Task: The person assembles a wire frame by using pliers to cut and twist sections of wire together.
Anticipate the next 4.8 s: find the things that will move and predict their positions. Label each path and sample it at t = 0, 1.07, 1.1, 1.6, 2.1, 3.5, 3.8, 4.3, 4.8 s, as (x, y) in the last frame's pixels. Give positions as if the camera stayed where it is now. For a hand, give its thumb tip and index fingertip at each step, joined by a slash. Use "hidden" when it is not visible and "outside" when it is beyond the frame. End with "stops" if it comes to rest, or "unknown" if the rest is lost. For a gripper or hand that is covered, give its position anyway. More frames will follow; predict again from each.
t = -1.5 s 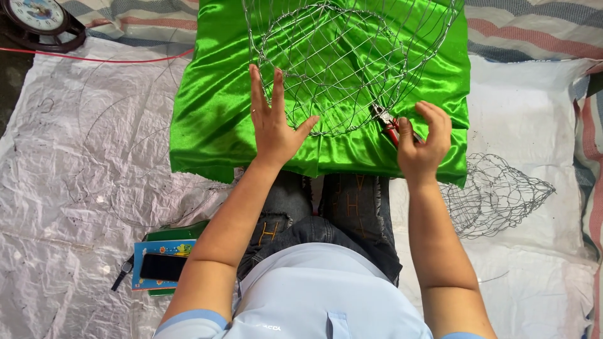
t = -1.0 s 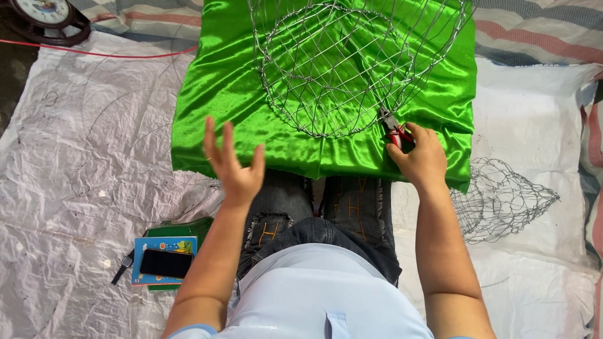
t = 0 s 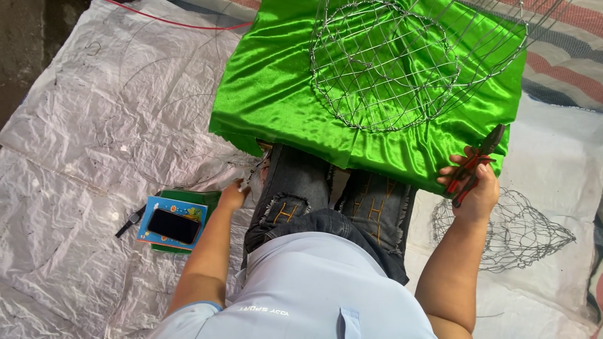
red-handled pliers: (475, 165) (514, 136) (515, 136) (513, 156) (478, 129) (502, 137) (459, 146) (322, 186) (342, 177)
long thin silver wire strand: hidden hidden hidden hidden hidden (22, 56) outside (157, 74) (196, 63)
left hand: (251, 186)/(244, 178) (254, 211)/(246, 214) (253, 212)/(245, 216) (223, 246)/(218, 245) (189, 251)/(184, 250) outside outside (79, 19)/(39, 13) (138, 10)/outside
right hand: (479, 166)/(465, 151) (523, 136)/(503, 124) (523, 135)/(502, 124) (519, 153)/(499, 142) (486, 132)/(470, 119) (511, 138)/(500, 119) (431, 168)/(438, 145) (299, 219)/(303, 199) (321, 189)/(329, 168)

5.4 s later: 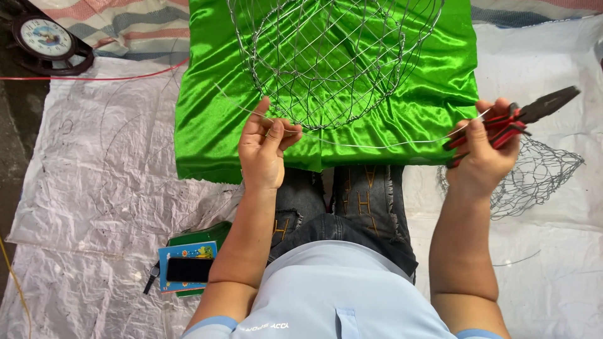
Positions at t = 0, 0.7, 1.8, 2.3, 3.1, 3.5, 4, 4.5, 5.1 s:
red-handled pliers: (512, 123) (444, 138) (423, 122) (431, 116) stops
long thin silver wire strand: (349, 146) (328, 209) (338, 172) (365, 201) (367, 205) (371, 207) (371, 202) (381, 191) (375, 178)
left hand: (279, 124)/(268, 101) (325, 163)/(295, 133) (340, 175)/(357, 169) (371, 203)/(387, 210) (377, 201)/(357, 230) (377, 204)/(364, 228) (381, 195)/(373, 227) (381, 188)/(396, 189) (377, 180)/(387, 183)
right hand: (474, 118)/(501, 104) (407, 144)/(430, 127) (418, 141)/(435, 117) (373, 168)/(360, 167) (388, 176)/(369, 174) (390, 177)/(381, 179) (388, 159)/(375, 160) (414, 139)/(406, 134) (452, 131)/(443, 125)

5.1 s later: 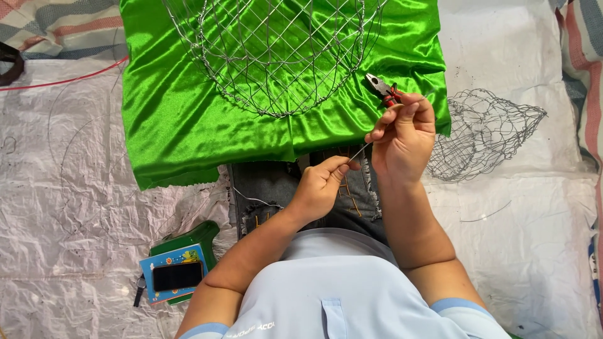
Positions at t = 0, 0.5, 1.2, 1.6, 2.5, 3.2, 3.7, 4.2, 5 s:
long thin silver wire strand: (344, 164) (321, 152) (321, 184) (306, 179) (292, 192) (296, 189) (297, 163) (349, 132) (392, 118)
left hand: (346, 165)/(357, 167) (313, 155)/(321, 153) (317, 189)/(322, 187) (302, 185)/(311, 182) (287, 201)/(298, 199) (291, 198)/(302, 195) (252, 188)/(263, 180) (259, 176)/(280, 163) (280, 159)/(298, 147)
right hand: (415, 104)/(405, 99) (392, 107)/(384, 103) (385, 95)/(378, 92) (391, 94)/(383, 90) (413, 80)/(406, 75) (426, 80)/(419, 76) (461, 71)/(454, 67) (461, 79)/(465, 64) (426, 106)/(421, 99)

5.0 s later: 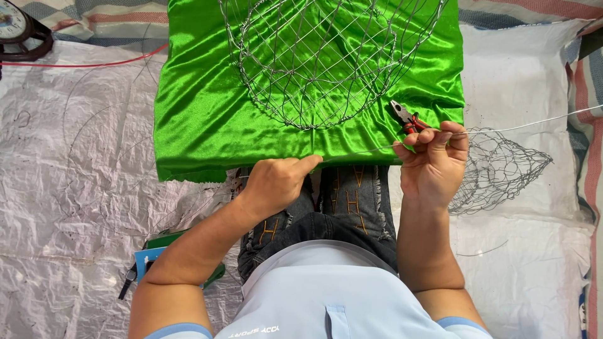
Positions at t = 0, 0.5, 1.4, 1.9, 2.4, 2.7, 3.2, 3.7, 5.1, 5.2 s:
long thin silver wire strand: (415, 141) (349, 129) (213, 106) (206, 107) (203, 97) (203, 101) (198, 107) (195, 103) (191, 94) (191, 94)
left hand: (301, 166)/(320, 157) (255, 132)/(258, 124) (199, 105)/(203, 86) (290, 89)/(299, 75) (286, 84)/(300, 81) (285, 89)/(300, 90) (280, 92)/(295, 94) (279, 88)/(293, 90) (280, 82)/(290, 88) (280, 82)/(290, 88)
right hand: (448, 135)/(444, 127) (513, 123)/(507, 116) (389, 89)/(381, 85) (376, 84)/(369, 81) (370, 82)/(362, 86) (368, 83)/(361, 88) (362, 82)/(358, 91) (364, 79)/(355, 89) stops

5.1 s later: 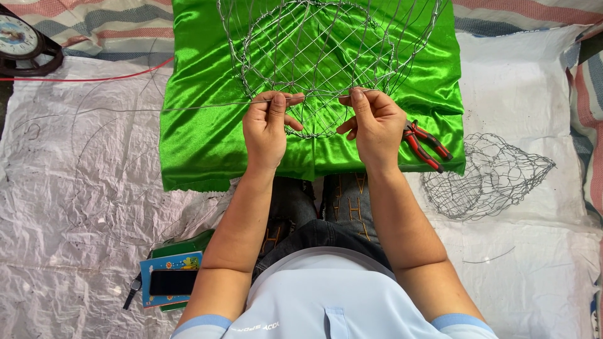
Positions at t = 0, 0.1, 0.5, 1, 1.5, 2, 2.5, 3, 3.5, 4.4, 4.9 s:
long thin silver wire strand: (193, 107) (193, 108) (194, 107) (194, 105) (193, 105) (194, 103) (195, 105) (195, 110) (191, 111) (185, 116) (186, 119)
left hand: (278, 94)/(288, 100) (278, 94)/(288, 100) (278, 95)/(288, 99) (278, 94)/(288, 101) (277, 95)/(288, 99) (278, 94)/(288, 100) (277, 95)/(287, 100) (275, 97)/(286, 101) (280, 99)/(289, 104) (278, 100)/(289, 104) (280, 107)/(291, 112)
right hand: (357, 91)/(350, 98) (357, 91)/(351, 97) (357, 91)/(350, 97) (357, 91)/(352, 98) (357, 91)/(352, 95) (357, 92)/(351, 96) (344, 102)/(343, 98) (320, 150)/(322, 126) (320, 164)/(318, 137) (349, 139)/(350, 129) (400, 121)/(404, 113)

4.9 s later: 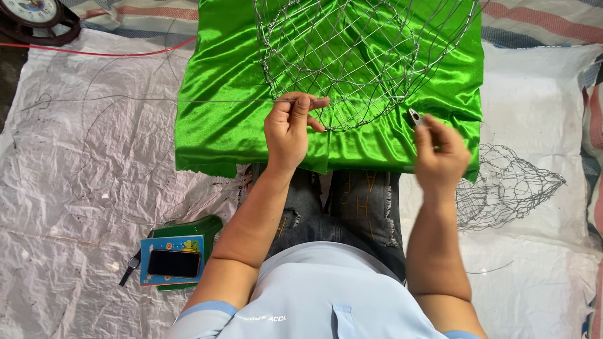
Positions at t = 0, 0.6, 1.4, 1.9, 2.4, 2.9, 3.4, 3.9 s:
long thin silver wire strand: (207, 101) (206, 85) (206, 90) (208, 92) (211, 91) (213, 96) (215, 97) (215, 105)
left hand: (303, 97)/(313, 103) (291, 83)/(302, 89) (296, 87)/(306, 92) (295, 90)/(306, 96) (296, 88)/(306, 94) (299, 90)/(309, 95) (303, 94)/(311, 100) (306, 98)/(314, 105)
right hand: (420, 124)/(424, 116) (379, 120)/(389, 102) (365, 106)/(390, 86) (371, 102)/(383, 103) (380, 93)/(380, 96) (377, 95)/(383, 98) (381, 99)/(387, 101) (384, 98)/(387, 100)

